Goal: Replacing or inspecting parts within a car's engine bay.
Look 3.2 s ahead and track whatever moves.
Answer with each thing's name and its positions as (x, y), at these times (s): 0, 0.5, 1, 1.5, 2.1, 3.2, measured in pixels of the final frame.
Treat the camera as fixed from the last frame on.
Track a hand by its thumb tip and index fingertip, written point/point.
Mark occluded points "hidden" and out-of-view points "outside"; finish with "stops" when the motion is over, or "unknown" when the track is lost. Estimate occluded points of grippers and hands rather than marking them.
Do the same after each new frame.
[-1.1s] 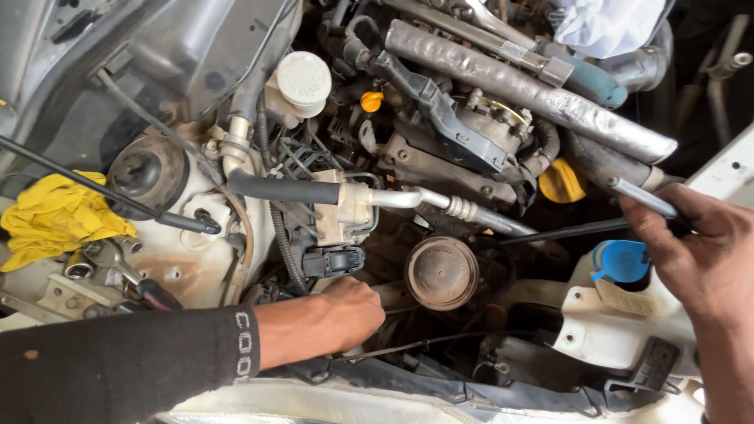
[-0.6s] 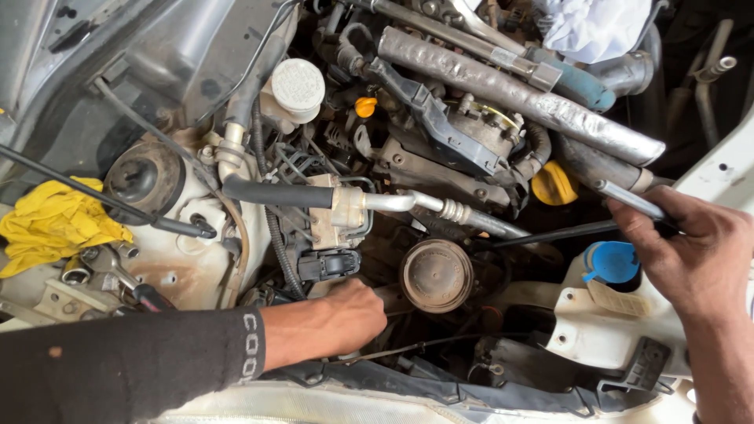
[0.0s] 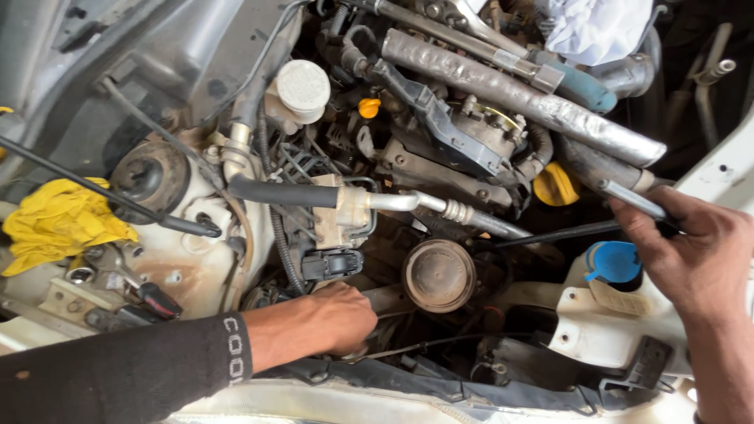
T-handle socket wrench with black shaft: (591, 227) (592, 231) (595, 233) (599, 230) (594, 230) (599, 241)
left hand: (352, 345)/(348, 334) (343, 329)/(355, 325) (356, 335)/(358, 329) (359, 344)/(360, 329) (336, 317)/(348, 326) (358, 331)/(366, 332)
right hand: (623, 201)/(633, 190) (619, 206)/(629, 201) (625, 203)/(634, 204) (631, 204)/(644, 199) (630, 211)/(638, 205) (643, 223)/(654, 202)

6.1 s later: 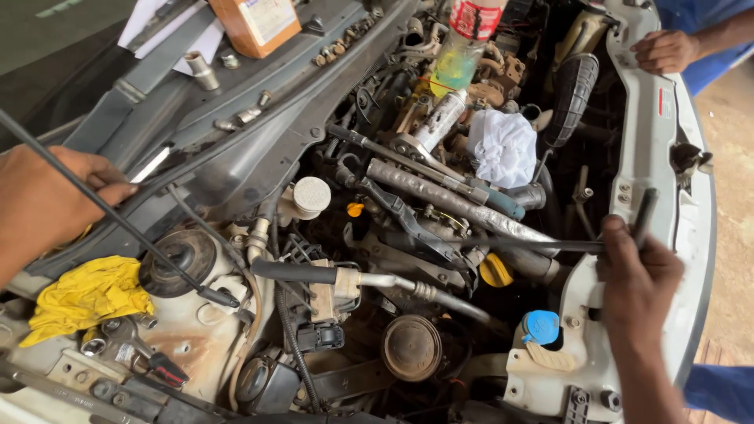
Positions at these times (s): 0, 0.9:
T-handle socket wrench with black shaft: (554, 245) (456, 226)
white marker-like stick: (150, 165) (67, 179)
left hand: (112, 189)/(98, 182) (76, 201)/(77, 205)
right hand: (608, 228)/(596, 247) (485, 234)/(495, 237)

